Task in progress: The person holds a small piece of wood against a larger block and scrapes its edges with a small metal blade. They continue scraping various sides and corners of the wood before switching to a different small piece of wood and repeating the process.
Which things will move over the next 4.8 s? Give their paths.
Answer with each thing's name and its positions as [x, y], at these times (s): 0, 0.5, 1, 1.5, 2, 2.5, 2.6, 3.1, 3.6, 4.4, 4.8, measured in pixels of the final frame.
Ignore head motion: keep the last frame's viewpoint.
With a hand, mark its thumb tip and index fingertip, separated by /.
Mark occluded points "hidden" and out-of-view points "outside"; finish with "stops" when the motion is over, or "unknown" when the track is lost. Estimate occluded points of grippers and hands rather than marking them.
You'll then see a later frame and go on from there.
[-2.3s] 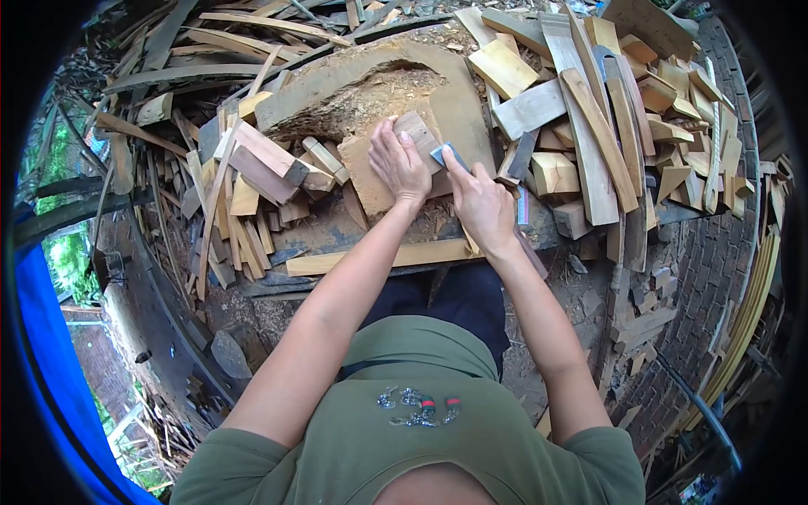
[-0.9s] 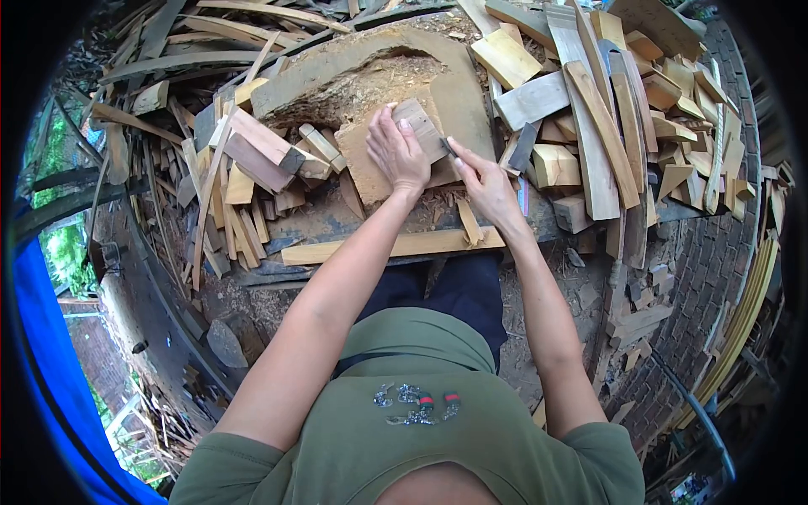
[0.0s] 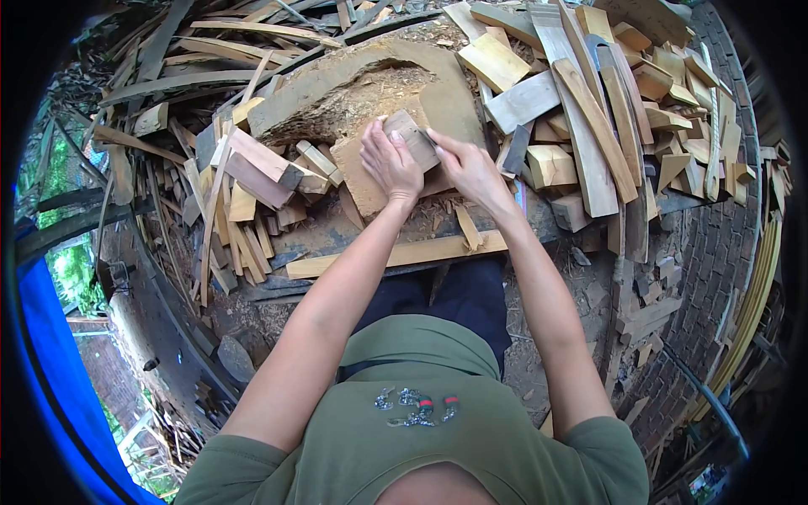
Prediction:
long flat metal blade: [428, 139] [423, 133] [420, 130] [417, 125] [396, 112] [396, 117] [397, 113] [449, 164] [463, 157] [468, 153] [476, 158]
left hand: [397, 134]/[380, 117] [396, 134]/[378, 117] [396, 136]/[381, 120] [397, 133]/[378, 118] [397, 132]/[377, 119] [392, 130]/[373, 118] [395, 132]/[375, 121] [405, 128]/[395, 109] [430, 160]/[389, 122] [417, 170]/[386, 127] [417, 170]/[387, 127]
right hand: [442, 150]/[434, 134] [435, 145]/[428, 127] [432, 140]/[424, 126] [426, 132]/[417, 119] [406, 124]/[399, 103] [408, 128]/[405, 111] [408, 126]/[405, 110] [455, 164]/[447, 146] [466, 170]/[468, 146] [434, 128]/[436, 133] [443, 126]/[447, 129]

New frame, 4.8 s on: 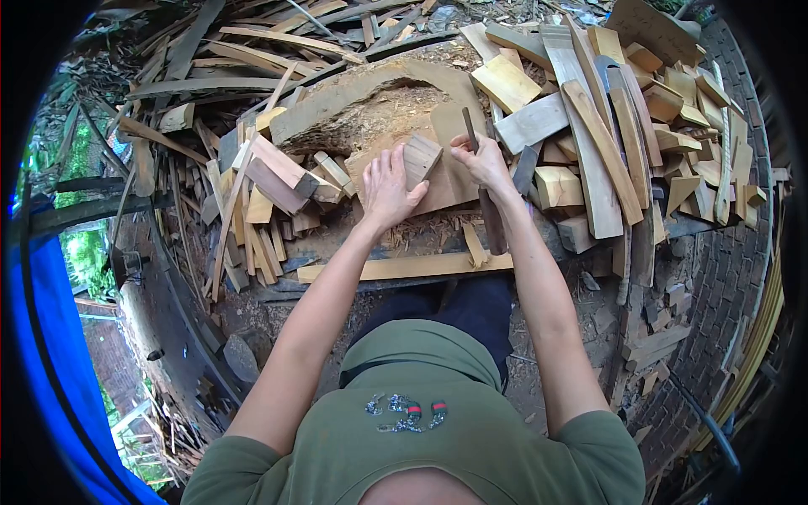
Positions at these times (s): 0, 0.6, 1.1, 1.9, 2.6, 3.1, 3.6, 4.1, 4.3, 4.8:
small brown wooden block: [418, 159] [419, 157] [403, 175] [425, 187] [427, 184] [429, 183] stops
long flat metal blade: [482, 177] [453, 123] [487, 178] [460, 215] [452, 194] [444, 180] [442, 168] stops
left hand: [424, 186]/[398, 143] [424, 185]/[399, 142] [402, 192]/[393, 153] [440, 179]/[424, 156] unknown
right hand: [451, 145]/[455, 148] [441, 136]/[452, 139] [468, 173]/[479, 173] [453, 179]/[452, 165] [447, 173]/[447, 154] [445, 187]/[446, 164] [447, 180]/[447, 158] stops

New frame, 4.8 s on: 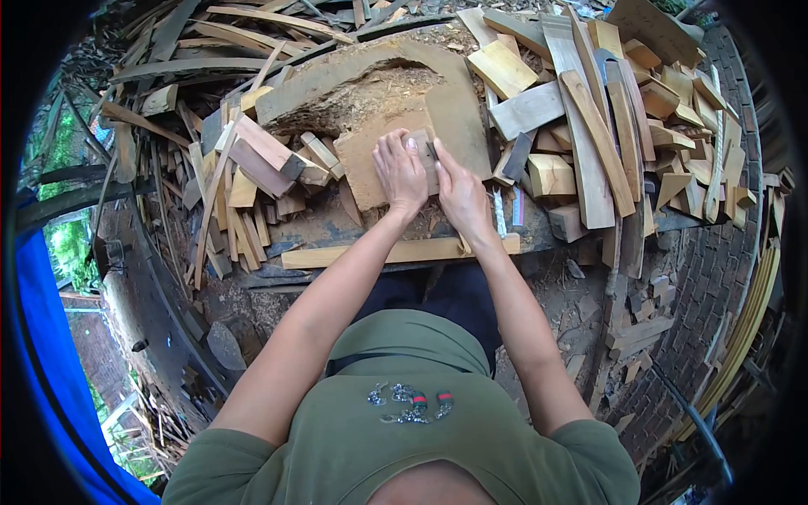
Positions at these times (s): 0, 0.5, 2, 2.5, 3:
long flat metal blade: [433, 153] [427, 137] [436, 150] [437, 153] [423, 127]
right hand: [439, 166]/[438, 142] [435, 154]/[434, 128] [442, 160]/[437, 143] [443, 163]/[438, 145] [431, 139]/[426, 122]

